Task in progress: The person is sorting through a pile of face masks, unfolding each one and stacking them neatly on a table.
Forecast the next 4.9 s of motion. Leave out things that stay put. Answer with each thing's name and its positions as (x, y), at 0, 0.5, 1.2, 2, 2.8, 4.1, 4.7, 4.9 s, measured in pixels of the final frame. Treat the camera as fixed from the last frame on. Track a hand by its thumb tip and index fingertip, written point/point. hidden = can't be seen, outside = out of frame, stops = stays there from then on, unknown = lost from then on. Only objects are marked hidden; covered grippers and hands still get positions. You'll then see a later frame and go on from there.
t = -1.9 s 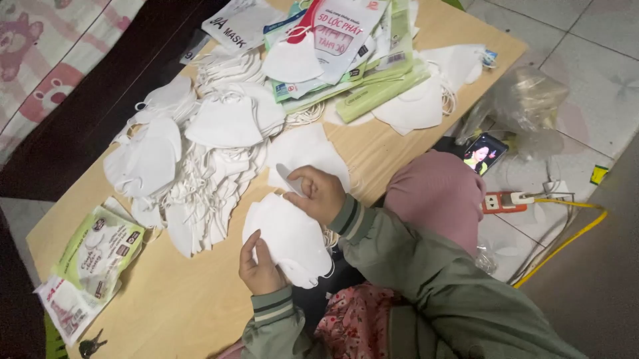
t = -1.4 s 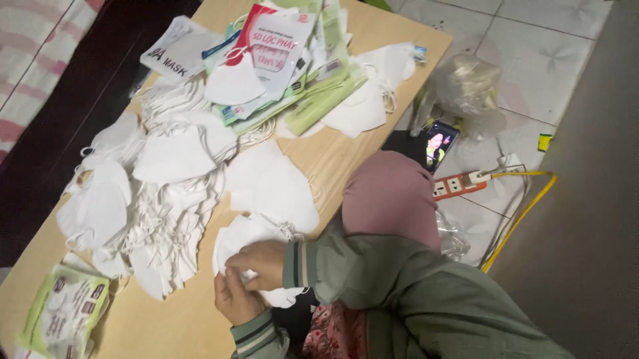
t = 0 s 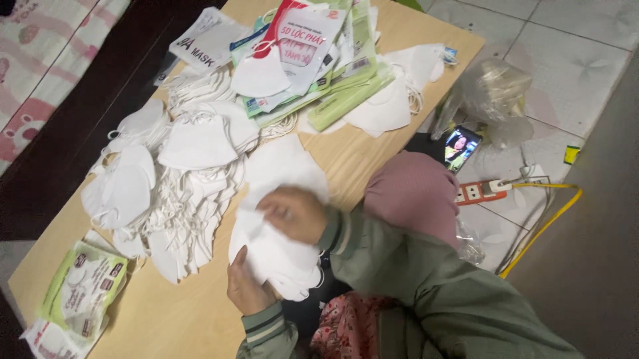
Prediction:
stack of white face masks: (278, 255) (272, 252) (276, 251) (268, 256) (276, 251) (261, 249) stops
white face mask: hidden hidden (274, 178) (260, 245) hidden hidden hidden hidden
white face mask: hidden hidden hidden hidden (273, 177) (246, 238) hidden hidden
left hand: (239, 264)/(248, 250) (242, 262)/(246, 253) (248, 261)/(230, 250) (218, 281)/(240, 255) (247, 261)/(250, 253) (240, 262)/(250, 261) (243, 262)/(247, 257) (244, 262)/(246, 255)
right hand: (269, 215)/(261, 206) (273, 199)/(269, 192) (299, 179)/(292, 169) (261, 233)/(250, 227) (285, 193)/(281, 177) (271, 256)/(258, 256) (283, 199)/(281, 191) (287, 199)/(284, 198)

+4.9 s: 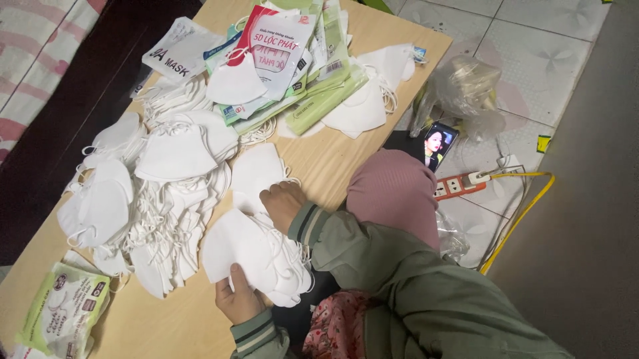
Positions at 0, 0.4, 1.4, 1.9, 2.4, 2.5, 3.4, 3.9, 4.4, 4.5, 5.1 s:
white face mask: (258, 177) (265, 174) (239, 182) (226, 251) hidden hidden hidden hidden hidden hidden hidden
white face mask: hidden hidden hidden (270, 180) (269, 175) (267, 176) (230, 254) hidden hidden hidden hidden
white face mask: hidden hidden hidden hidden hidden hidden (271, 181) (269, 175) (259, 180) (251, 178) (231, 252)
left hand: (234, 270)/(236, 264) (234, 271)/(233, 262) (238, 272)/(220, 260) (230, 273)/(240, 271) (233, 270)/(239, 265) (232, 271)/(232, 265) (226, 274)/(240, 283) (230, 272)/(233, 263) (233, 273)/(205, 266) (234, 273)/(188, 278) (229, 272)/(236, 272)
right hand: (274, 204)/(271, 203) (290, 191)/(283, 186) (255, 210)/(253, 206) (244, 265)/(246, 258) (283, 201)/(276, 192) (278, 197)/(277, 194) (246, 288)/(246, 285) (279, 202)/(274, 193) (272, 195)/(266, 190) (264, 197)/(259, 192) (244, 288)/(247, 276)

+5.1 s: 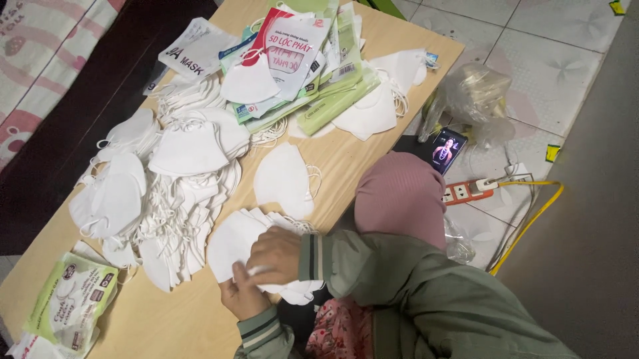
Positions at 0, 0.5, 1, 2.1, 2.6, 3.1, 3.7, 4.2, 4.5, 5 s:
stack of white face masks: (260, 251) (260, 255) (261, 255) (262, 256) (267, 255) (269, 264) (264, 257) (268, 255) (269, 258) (256, 254)
white face mask: (283, 179) (275, 177) (272, 179) (245, 251) hidden hidden hidden hidden hidden hidden
white face mask: hidden hidden hidden (276, 178) (267, 185) (232, 211) (249, 250) hidden hidden hidden
white face mask: hidden hidden hidden hidden hidden (277, 182) (277, 182) (272, 185) (264, 184) (237, 256)
left hand: (235, 268)/(242, 268) (234, 269)/(228, 258) (237, 268)/(230, 258) (233, 270)/(238, 264) (240, 270)/(203, 268) (237, 270)/(238, 257) (229, 271)/(235, 265) (233, 269)/(241, 263) (235, 272)/(247, 268) (229, 277)/(227, 264)
right hand: (251, 283)/(253, 272) (280, 209)/(281, 196) (282, 195)/(282, 197) (282, 210)/(283, 198) (278, 195)/(275, 192) (266, 217)/(261, 213) (258, 234)/(255, 232) (287, 203)/(285, 199) (282, 197)/(277, 194) (256, 271)/(248, 268)

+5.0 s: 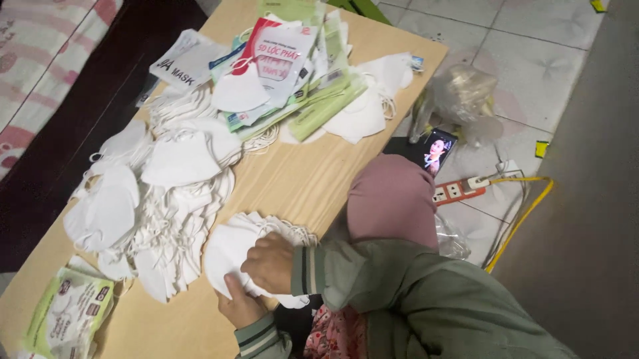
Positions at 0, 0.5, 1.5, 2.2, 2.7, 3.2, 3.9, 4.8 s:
stack of white face masks: (255, 255) (268, 245) (281, 188) (294, 184) stops
stack of white face masks: hidden (185, 302) (257, 269) (250, 258) (247, 257) (249, 264) (258, 264) (260, 266)
white face mask: hidden hidden hidden hidden (260, 206) (259, 195) (258, 259) hidden
left hand: (228, 279)/(226, 266) (191, 310)/(192, 302) (244, 279)/(237, 269) (232, 271)/(229, 262) (234, 271)/(227, 263) (237, 269)/(199, 279) (249, 266)/(235, 257) (228, 272)/(242, 254)
right hand: (255, 273)/(247, 270) (280, 282)/(254, 267) (282, 202)/(278, 195) (246, 262)/(243, 252) (264, 201)/(277, 167) (272, 197)/(276, 199) (264, 245)/(264, 237) (267, 248)/(249, 238)

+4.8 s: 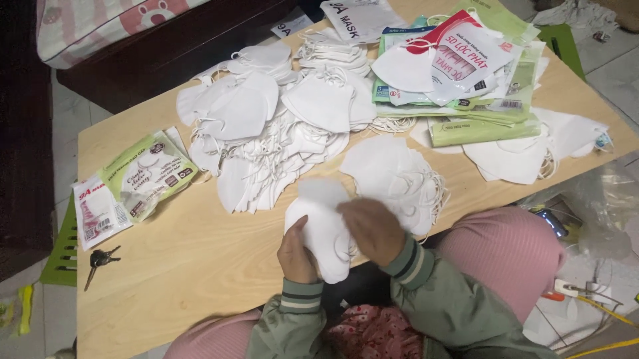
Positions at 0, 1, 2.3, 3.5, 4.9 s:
stack of white face masks: (321, 235) (321, 236) (318, 222) (323, 234) (313, 235)
white face mask: hidden hidden hidden (384, 177) (319, 233)
left hand: (293, 225)/(309, 215) (301, 230)/(291, 214) (298, 230)/(301, 225) (307, 235)/(286, 217) (263, 253)/(273, 226)
right hand: (350, 226)/(337, 207) (347, 222)/(339, 206) (319, 257)/(318, 243) (381, 197)/(385, 182) (330, 234)/(328, 214)

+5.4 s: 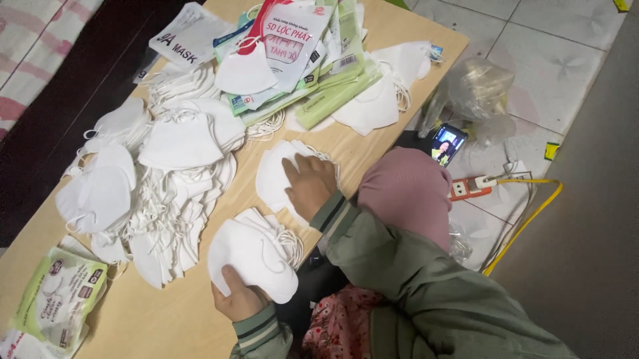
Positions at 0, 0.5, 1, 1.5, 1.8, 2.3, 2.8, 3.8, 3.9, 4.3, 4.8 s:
white face mask: (282, 177) (273, 179) (249, 249) hidden hidden hidden hidden hidden hidden hidden hidden
white face mask: hidden hidden hidden (283, 177) (283, 177) (274, 186) (264, 197) (256, 255) (258, 255) hidden hidden
left hand: (226, 272)/(222, 258) (228, 271)/(224, 259) (221, 280)/(226, 260) (232, 271)/(228, 263) (230, 273)/(230, 265) (230, 273)/(229, 265) (233, 271)/(227, 268) (236, 270)/(237, 268) (236, 269)/(235, 269) stops
right hand: (289, 190)/(287, 159) (285, 188)/(278, 181) (259, 243)/(253, 237) (287, 188)/(287, 164) (297, 183)/(291, 178) (285, 189)/(265, 170) (276, 205)/(271, 185) (252, 257)/(265, 247) (257, 233)/(258, 220) (288, 195)/(284, 167) (289, 188)/(283, 182)

